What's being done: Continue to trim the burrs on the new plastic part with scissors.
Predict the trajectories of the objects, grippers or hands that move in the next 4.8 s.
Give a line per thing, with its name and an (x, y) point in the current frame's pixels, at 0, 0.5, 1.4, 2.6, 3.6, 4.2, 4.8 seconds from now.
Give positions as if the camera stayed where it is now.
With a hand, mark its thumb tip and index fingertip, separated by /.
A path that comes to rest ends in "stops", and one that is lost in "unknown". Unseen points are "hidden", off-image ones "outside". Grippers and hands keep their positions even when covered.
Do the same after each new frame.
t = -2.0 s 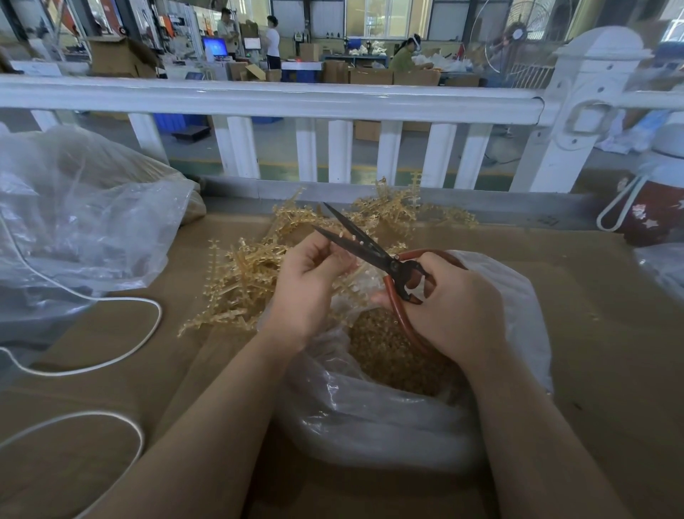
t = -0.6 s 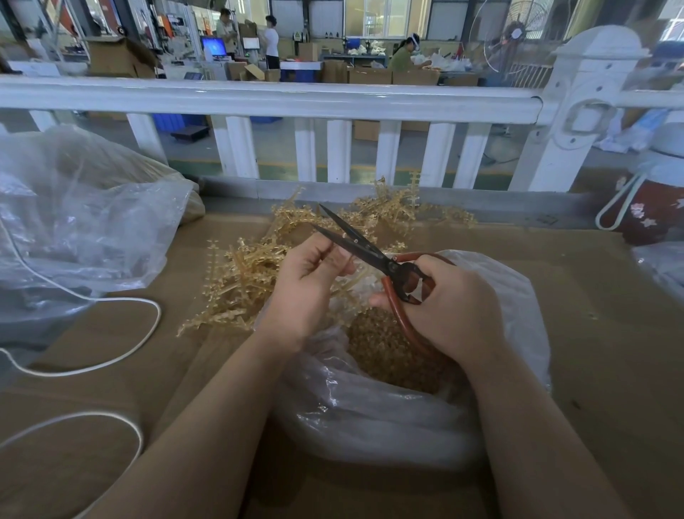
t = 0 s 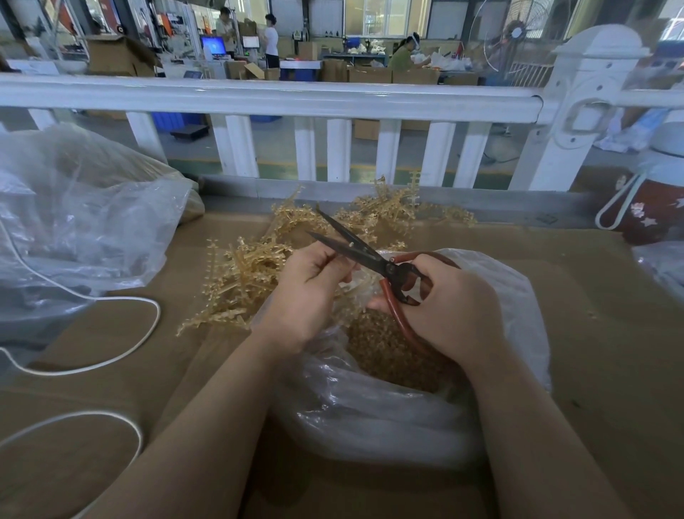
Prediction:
red-handled scissors: (389, 269) (388, 268) (431, 235) (417, 235) (392, 264) stops
gold plastic branched part: (347, 280) (346, 279) (372, 242) (349, 237) (336, 235) stops
left hand: (350, 253)/(359, 271) (349, 252)/(361, 268) (357, 258)/(346, 239) (362, 257)/(357, 254) (350, 249)/(346, 245) (346, 247)/(345, 244) (350, 254)/(349, 253)
right hand: (369, 289)/(389, 271) (369, 290)/(393, 285) (399, 262)/(402, 275) (388, 263)/(399, 260) (376, 282)/(399, 278) (369, 287)/(396, 281) (367, 291)/(402, 283)

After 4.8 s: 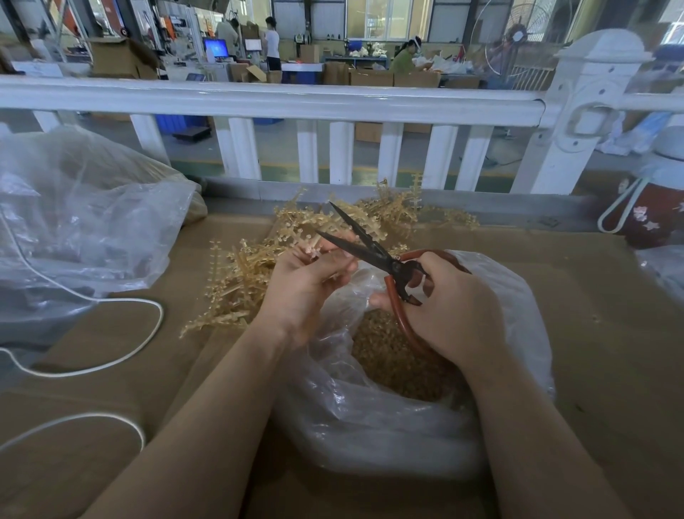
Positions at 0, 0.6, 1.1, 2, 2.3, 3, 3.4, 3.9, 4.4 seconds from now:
red-handled scissors: (395, 266) (395, 265) (395, 265) (397, 263) (397, 263) (396, 252) (399, 249) (389, 264) (395, 263)
gold plastic branched part: (342, 240) (342, 237) (343, 235) (345, 237) (345, 237) (360, 246) (359, 245) (350, 241) (350, 245)
left hand: (354, 256)/(353, 255) (358, 254)/(350, 255) (346, 238)/(352, 242) (359, 248)/(361, 248) (357, 249)/(358, 247) (374, 268)/(377, 261) (378, 267)/(379, 260) (345, 244)/(357, 247) (348, 250)/(353, 258)
right hand: (371, 293)/(406, 286) (376, 287)/(405, 288) (372, 289)/(407, 284) (371, 285)/(410, 283) (372, 286)/(409, 286) (383, 274)/(393, 282) (382, 273)/(391, 278) (367, 288)/(396, 274) (372, 283)/(410, 282)

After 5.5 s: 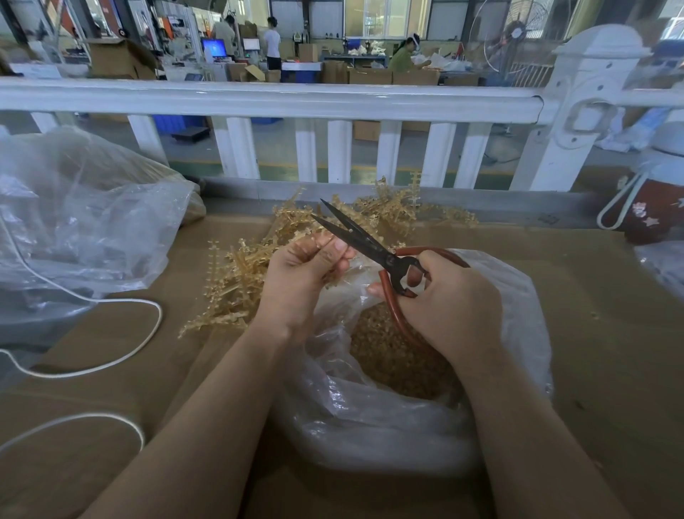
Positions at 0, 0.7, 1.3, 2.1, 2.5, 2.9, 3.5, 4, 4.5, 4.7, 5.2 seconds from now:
gold plastic branched part: (344, 239) (343, 238) (345, 239) (345, 241) (347, 248) stops
right hand: (371, 277)/(412, 290) (365, 280)/(414, 292) (368, 281)/(402, 284) (372, 284)/(404, 284) (369, 282)/(405, 284) (369, 279)/(402, 283) (374, 280)/(396, 277) (368, 282)/(402, 285) (369, 282)/(406, 290) (367, 282)/(409, 292) (367, 283)/(405, 284)

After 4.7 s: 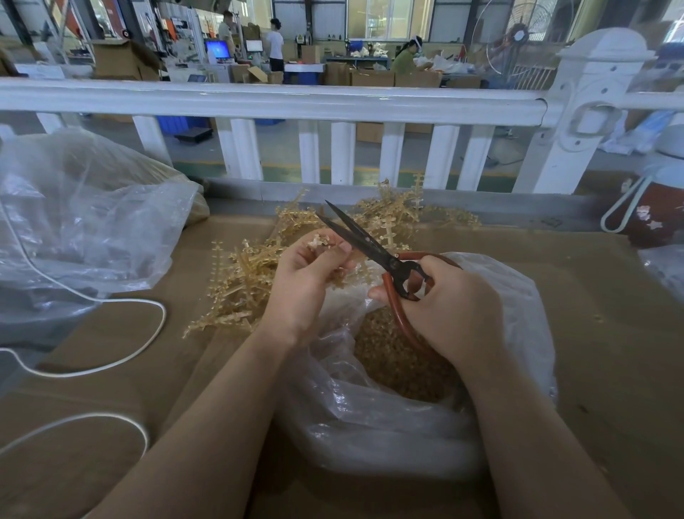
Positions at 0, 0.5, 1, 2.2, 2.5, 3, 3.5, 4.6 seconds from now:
red-handled scissors: (393, 263) (396, 265) (394, 265) (394, 264) (394, 264) (396, 259) (403, 243) (395, 262)
gold plastic branched part: (352, 254) (351, 255) (351, 257) (350, 257) (350, 257) (352, 256) (364, 250) (338, 233)
right hand: (370, 285)/(413, 295) (371, 286)/(408, 287) (376, 283)/(406, 283) (374, 281)/(406, 284) (371, 283)/(410, 288) (373, 283)/(402, 290) (377, 280)/(386, 276) (368, 290)/(397, 275)

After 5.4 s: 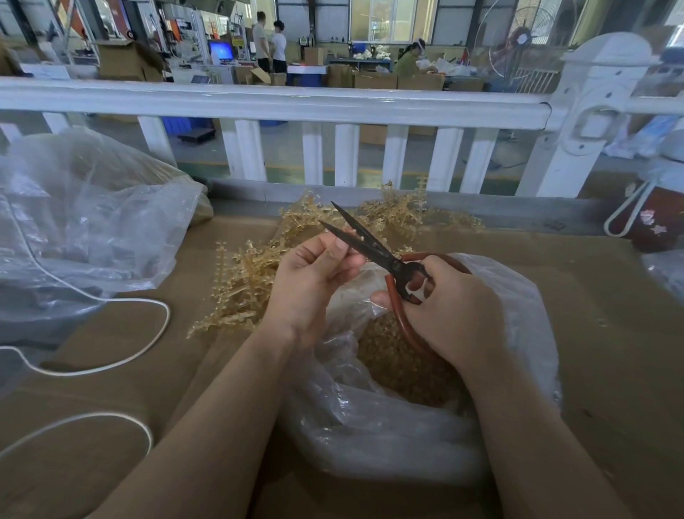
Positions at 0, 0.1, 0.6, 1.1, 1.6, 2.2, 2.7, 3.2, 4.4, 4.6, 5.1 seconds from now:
red-handled scissors: (398, 268) (398, 268) (398, 266) (400, 265) (399, 264) (398, 264) (395, 265) (412, 244) (398, 264) stops
gold plastic branched part: (340, 232) (340, 232) (342, 231) (344, 232) (343, 231) (343, 231) (345, 242) (370, 248) (349, 237) stops
left hand: (348, 245)/(355, 250) (346, 245)/(354, 249) (347, 242)/(355, 246) (354, 248)/(360, 252) (350, 247)/(359, 252) (352, 247)/(361, 250) (344, 242)/(348, 248) (381, 272)/(388, 264) (345, 246)/(356, 257) (346, 244)/(355, 258) (351, 243)/(351, 252)
right hand: (375, 290)/(407, 285) (374, 290)/(407, 288) (377, 287)/(409, 290) (375, 284)/(412, 286) (376, 285)/(406, 282) (374, 286)/(412, 291) (372, 286)/(399, 287) (388, 269)/(393, 269) (370, 287)/(409, 283) (372, 286)/(413, 289) (376, 283)/(416, 293)

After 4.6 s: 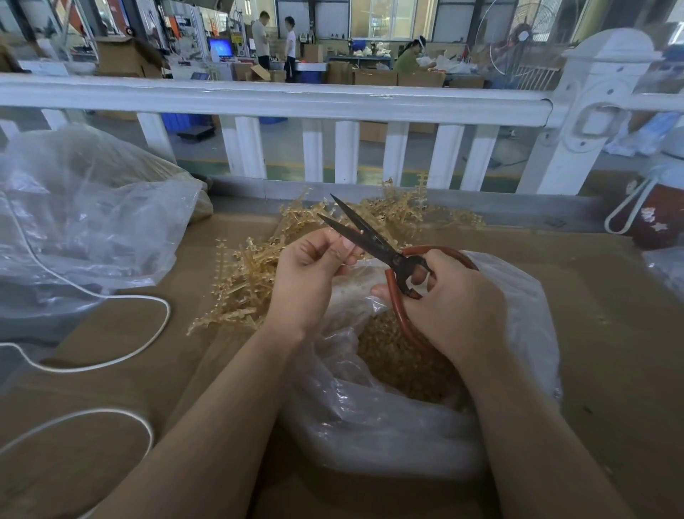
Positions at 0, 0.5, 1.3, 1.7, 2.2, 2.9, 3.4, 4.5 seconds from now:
red-handled scissors: (399, 262) (399, 261) (397, 263) (398, 263) (396, 263) (416, 239) (407, 244) (395, 264)
gold plastic branched part: (348, 233) (348, 231) (344, 235) (344, 234) (345, 234) (373, 242) (372, 247) (349, 249)
left hand: (347, 241)/(356, 255) (352, 241)/(352, 250) (349, 244)/(350, 254) (352, 242)/(360, 249) (352, 243)/(349, 248) (375, 264)/(377, 264) (382, 271)/(383, 269) (346, 246)/(356, 240)
right hand: (373, 283)/(414, 286) (377, 280)/(417, 290) (375, 281)/(414, 289) (374, 284)/(407, 284) (371, 286)/(414, 292) (391, 263)/(396, 271) (386, 274)/(391, 272) (368, 291)/(405, 276)

